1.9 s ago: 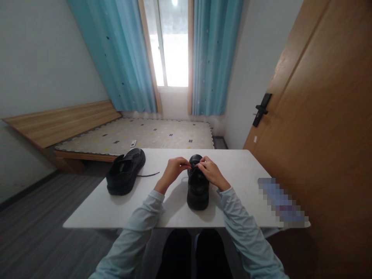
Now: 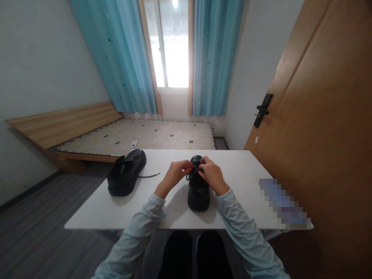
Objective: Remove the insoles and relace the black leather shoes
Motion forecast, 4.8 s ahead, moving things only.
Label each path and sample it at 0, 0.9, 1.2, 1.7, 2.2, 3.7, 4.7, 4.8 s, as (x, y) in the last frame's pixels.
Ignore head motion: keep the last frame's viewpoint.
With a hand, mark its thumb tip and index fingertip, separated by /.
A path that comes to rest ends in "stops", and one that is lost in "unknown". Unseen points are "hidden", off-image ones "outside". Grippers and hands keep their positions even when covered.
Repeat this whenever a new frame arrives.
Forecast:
black shoelace: (194, 168) (195, 168) (194, 168) (196, 167) (198, 166) (203, 163) (204, 166) (204, 166)
left hand: (191, 169)/(193, 169) (190, 170)/(193, 169) (190, 169)/(192, 168) (191, 168)/(188, 165) (190, 164)/(188, 162) (198, 172)/(200, 169) (203, 172)/(203, 169) (203, 172)/(203, 169)
right hand: (198, 171)/(198, 173) (199, 168)/(196, 167) (199, 168)/(195, 168) (204, 167)/(203, 169) (207, 166)/(208, 167) (225, 152)/(224, 157) (207, 169)/(210, 166) (207, 168)/(210, 166)

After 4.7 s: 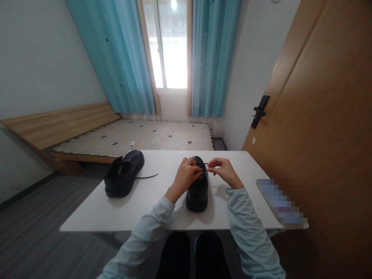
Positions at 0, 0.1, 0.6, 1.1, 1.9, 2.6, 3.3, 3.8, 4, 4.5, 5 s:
left hand: (202, 173)/(202, 170) (202, 173)/(202, 170) (201, 172)/(202, 170) (201, 173)/(201, 171) (196, 169)/(196, 167) (198, 175)/(198, 176) (191, 162)/(194, 161) (193, 164)/(192, 164) (192, 164)/(191, 165) (191, 162)/(190, 163) (191, 165)/(190, 167)
right hand: (206, 170)/(208, 167) (206, 169)/(209, 167) (203, 172)/(205, 169) (202, 173)/(203, 168) (201, 168)/(203, 170) (205, 163)/(206, 168) (206, 158)/(205, 163) (202, 162)/(202, 165) (202, 163)/(203, 165) (204, 163)/(204, 164) (205, 163)/(206, 164)

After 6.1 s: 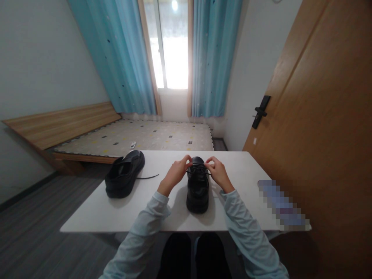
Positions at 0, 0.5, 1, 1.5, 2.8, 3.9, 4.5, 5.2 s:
left hand: (192, 164)/(192, 162) (197, 166)/(195, 166) (189, 166)/(187, 165) (186, 169)/(186, 169) (187, 170)/(186, 173) (196, 171)/(194, 169) (188, 170)/(187, 170) (190, 172)/(189, 173)
right hand: (204, 164)/(206, 164) (201, 168)/(203, 170) (207, 168)/(208, 169) (211, 168)/(212, 168) (210, 169)/(210, 170) (201, 169)/(200, 168) (209, 167)/(209, 167) (207, 170)/(208, 171)

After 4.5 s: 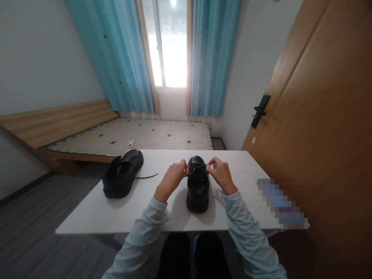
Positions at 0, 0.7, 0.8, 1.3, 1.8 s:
left hand: (188, 169)/(186, 169) (189, 171)/(188, 172) (189, 171)/(189, 171) (195, 168)/(196, 165) (191, 169)/(189, 168)
right hand: (208, 166)/(209, 166) (207, 169)/(207, 170) (207, 169)/(207, 170) (203, 167)/(199, 166) (205, 168)/(205, 168)

